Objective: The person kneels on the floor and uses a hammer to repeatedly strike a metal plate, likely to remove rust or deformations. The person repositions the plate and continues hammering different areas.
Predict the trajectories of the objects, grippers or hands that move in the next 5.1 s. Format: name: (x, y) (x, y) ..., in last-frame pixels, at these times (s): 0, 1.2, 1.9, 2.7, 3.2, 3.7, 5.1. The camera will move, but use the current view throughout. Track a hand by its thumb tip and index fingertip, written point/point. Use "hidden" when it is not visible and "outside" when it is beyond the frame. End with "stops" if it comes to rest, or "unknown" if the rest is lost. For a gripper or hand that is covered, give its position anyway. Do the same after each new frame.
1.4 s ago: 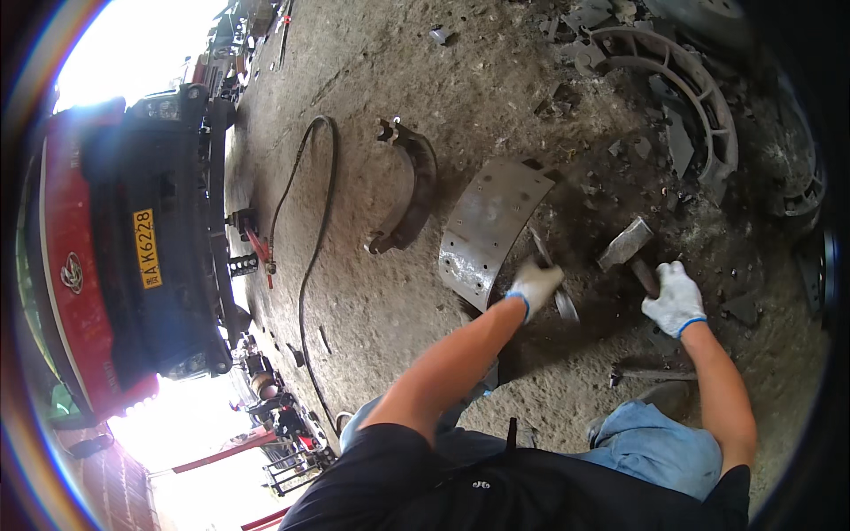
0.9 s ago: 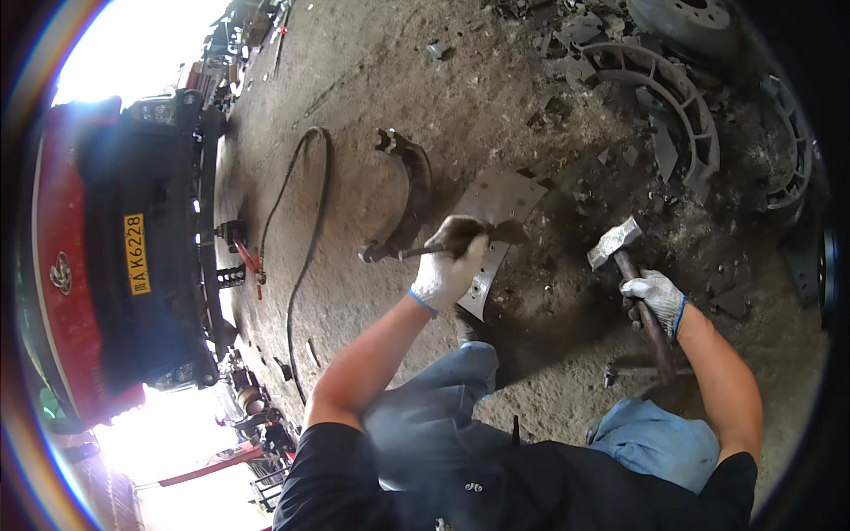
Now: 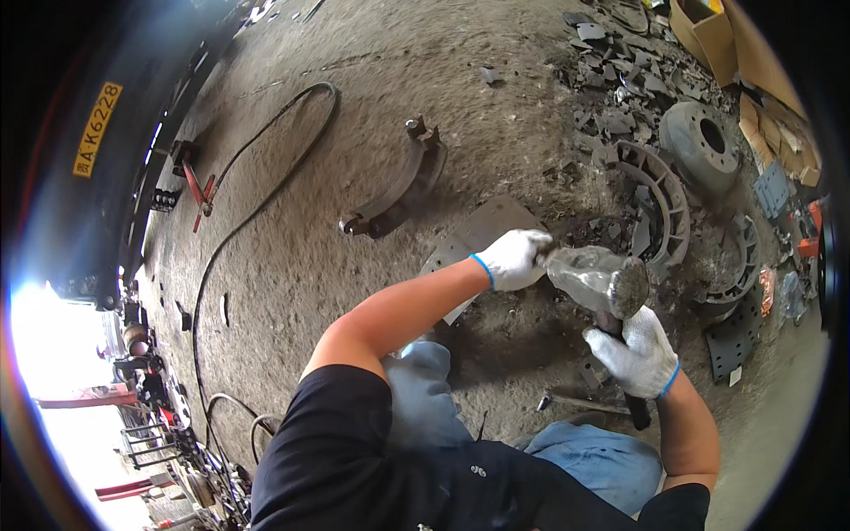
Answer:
sledgehammer with brown handle: (607, 305) (656, 364) (672, 343) (608, 329) (587, 310) (639, 362) (649, 336)
long steel chisel: (542, 255) (562, 265) (550, 265) (547, 256) (521, 249) hidden (531, 312)
left hand: (548, 264)/(549, 249) (580, 260)/(565, 262) (569, 254)/(552, 258) (563, 248)/(548, 251) (543, 241)/(531, 241) (521, 362)/(499, 352) (595, 339)/(597, 332)
right hand: (596, 341)/(595, 310) (633, 370)/(641, 343) (629, 357)/(630, 339) (594, 351)/(599, 332) (572, 336)/(576, 314) (629, 330)/(625, 335) (633, 344)/(642, 337)

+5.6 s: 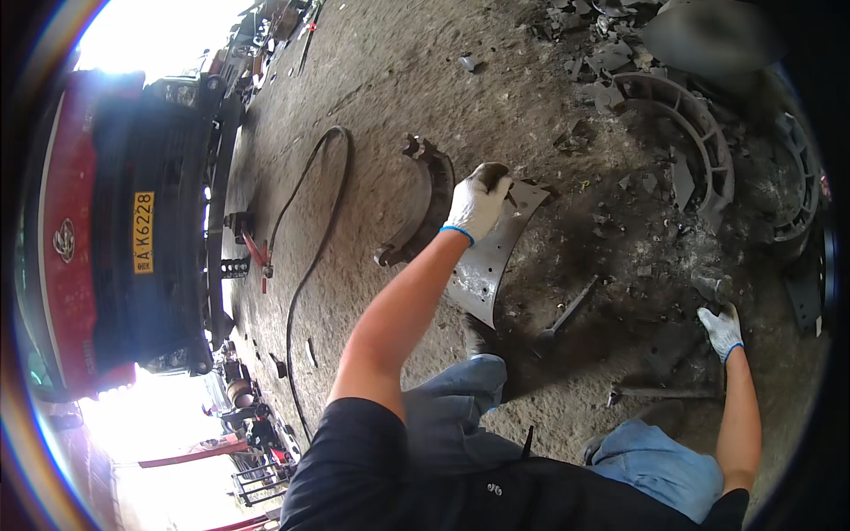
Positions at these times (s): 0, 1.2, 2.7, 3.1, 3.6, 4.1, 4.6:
sledgehammer with brown handle: (715, 295) (676, 244) (534, 169) (564, 173) (557, 177) (468, 163) (500, 154)
short metal punch: (490, 178) (496, 200) (519, 207) (453, 182) (464, 193) (483, 195) (495, 185)
left hand: (510, 177)/(506, 169) (512, 196)/(509, 192) (531, 203)/(525, 201) (467, 172)/(468, 175) (478, 185)/(477, 184) (492, 189)/(486, 186) (501, 190)/(494, 188)
right hand: (701, 311)/(710, 300) (670, 282)/(674, 251) (539, 197)/(547, 204) (565, 212)/(572, 212) (558, 216)/(566, 213) (475, 181)/(492, 185) (510, 165)/(517, 167)

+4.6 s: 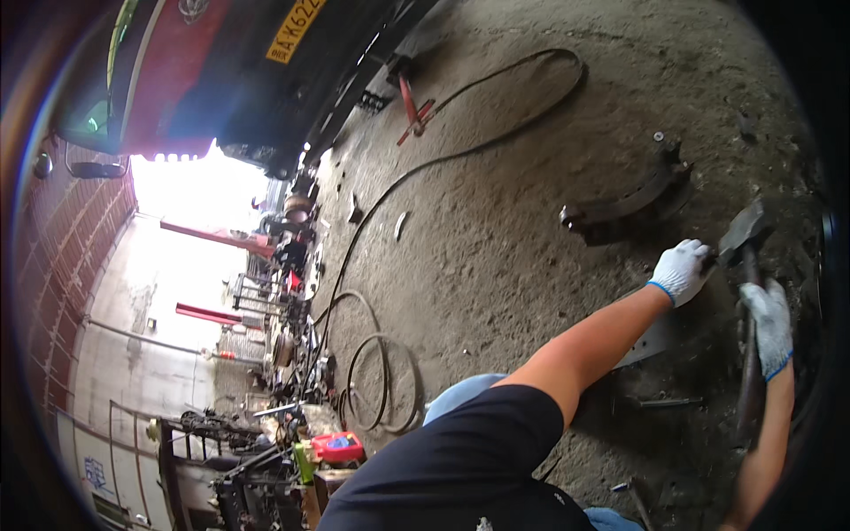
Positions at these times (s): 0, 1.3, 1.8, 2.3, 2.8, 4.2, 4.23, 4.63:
sledgehammer with brown handle: (749, 263) (761, 411) (754, 374) (700, 277) (683, 276) (707, 271) (700, 276) (685, 279)
short metal punch: (708, 260) (650, 243) (658, 264) (664, 275) (667, 284) (669, 279) (673, 278) (666, 284)
left hand: (709, 269)/(704, 260) (666, 254)/(664, 251) (668, 272)/(669, 266) (675, 285)/(673, 281) stops
right hand: (750, 282)/(749, 285) (731, 430)/(736, 428) (718, 397)/(728, 393) (683, 305)/(686, 295) (680, 295)/(683, 287) (683, 294)/(690, 270) (679, 299)/(687, 275) (674, 311)/(684, 288)

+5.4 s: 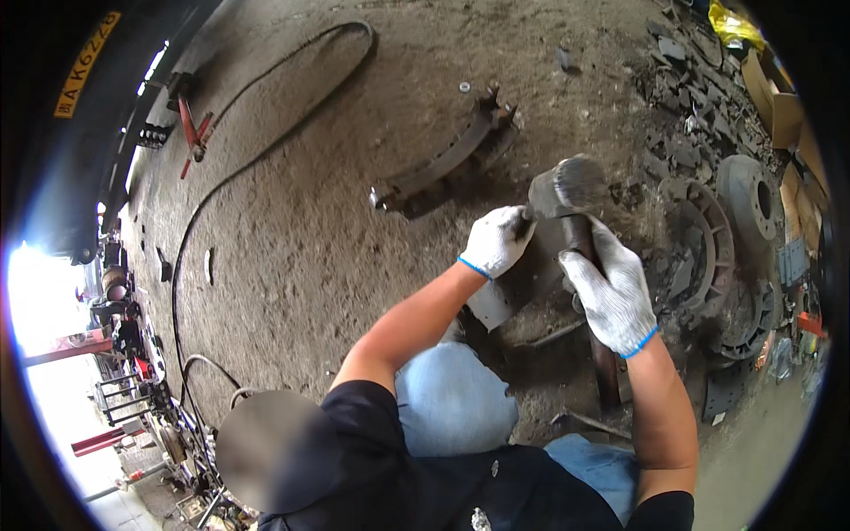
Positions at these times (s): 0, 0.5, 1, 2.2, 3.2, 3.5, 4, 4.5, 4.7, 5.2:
sledgehammer with brown handle: (574, 219) (555, 236) (670, 290) (621, 248) (648, 277) (630, 265) (647, 276) (598, 276) (628, 272) (606, 269)
short metal punch: (523, 219) (522, 231) (519, 203) (559, 255) (556, 253) (553, 253) (559, 259) (554, 256) (558, 259) (562, 266)
left hand: (535, 222)/(532, 216) (532, 233)/(531, 224) (533, 203)/(533, 200) (561, 265)/(563, 256) (559, 265)/(558, 254) (561, 265)/(562, 252) (562, 268)/(562, 255) (559, 271)/(563, 255) (559, 270)/(560, 257) (568, 267)/(569, 258)
right hand: (568, 258)/(572, 225) (558, 270)/(558, 240) (627, 322)/(637, 286) (604, 275)/(599, 274) (604, 320)/(604, 293) (614, 296)/(614, 273) (613, 314)/(611, 294) (590, 303)/(590, 285) (603, 305)/(598, 286) (595, 290)/(591, 289)

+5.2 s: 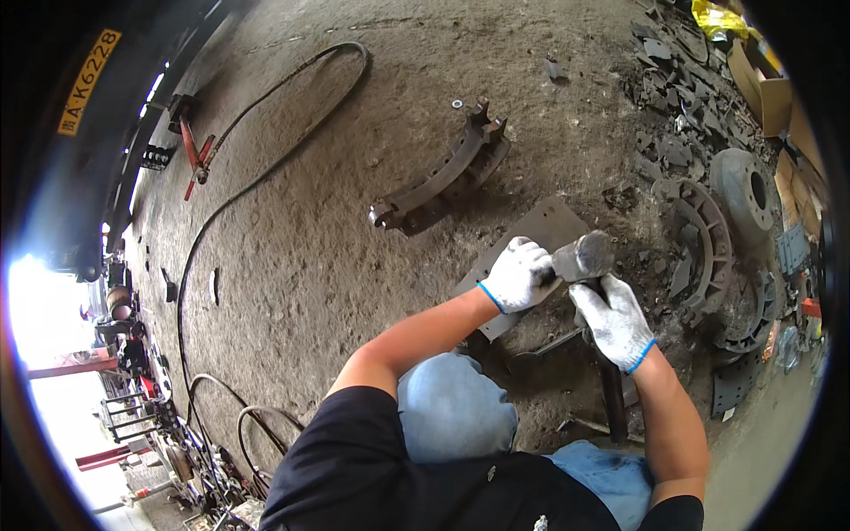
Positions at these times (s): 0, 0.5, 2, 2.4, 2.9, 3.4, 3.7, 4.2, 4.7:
sledgehammer with brown handle: (587, 269) (606, 269) (700, 236) (647, 302) (646, 318) stops
long steel chisel: (550, 345) (550, 345) (550, 345) (550, 345) (550, 345) (541, 343) (571, 320) (597, 181) (593, 228)
short metal punch: (549, 272) (539, 265) (555, 199) (485, 172) (492, 188) hidden hidden hidden hidden
left hand: (555, 273)/(554, 264) (546, 273)/(542, 265) (586, 208)/(575, 203) (524, 182)/(509, 178) (520, 187)/(507, 185) (582, 238)/(578, 226) (595, 266)/(600, 247) (605, 192)/(611, 196) (606, 241)/(598, 230)
right hand: (578, 291)/(574, 291) (582, 290)/(578, 289) (657, 254)/(642, 267) (626, 324)/(637, 323) (565, 323)/(575, 338) (562, 324)/(574, 337) (591, 301)/(595, 304) (631, 312)/(643, 295) (640, 348)/(660, 332)

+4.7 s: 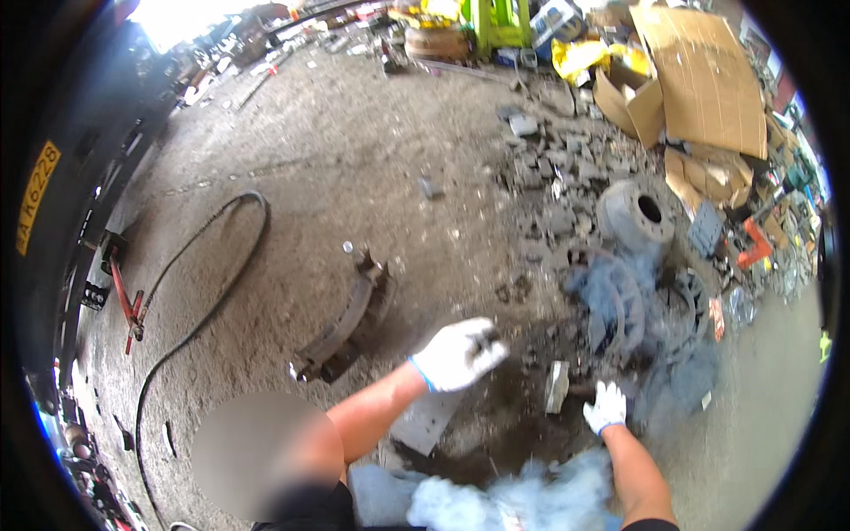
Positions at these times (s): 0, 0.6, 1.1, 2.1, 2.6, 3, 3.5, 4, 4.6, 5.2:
sledgehammer with brown handle: (568, 389) (564, 394) (553, 399) (490, 370) (524, 386) (576, 400) (578, 413) (573, 413) (578, 411) (583, 407)
long steel chisel: (483, 344) (510, 372) (528, 358) (518, 344) (494, 332) (364, 310) (379, 367) (384, 365) (390, 363) hidden
short metal punch: hidden (411, 347) (411, 347) (411, 347) (411, 347) (411, 347) hidden hidden hidden (476, 301)
left hand: (501, 348)/(494, 338) (534, 405)/(535, 393) (547, 356)/(544, 353) (541, 341)/(544, 334) (523, 327)/(526, 321) (397, 293)/(398, 294) (406, 354)/(401, 340) (409, 308)/(397, 305) (579, 288)/(578, 278) (488, 313)/(483, 306)
right hand: (586, 406)/(601, 384) (577, 416)/(586, 397) (567, 420)/(577, 404) (594, 394)/(599, 386) (570, 416)/(575, 410) (581, 429)/(593, 422) (587, 436)/(605, 420) (588, 427)/(599, 418) (587, 435)/(597, 426) (578, 431)/(594, 425)

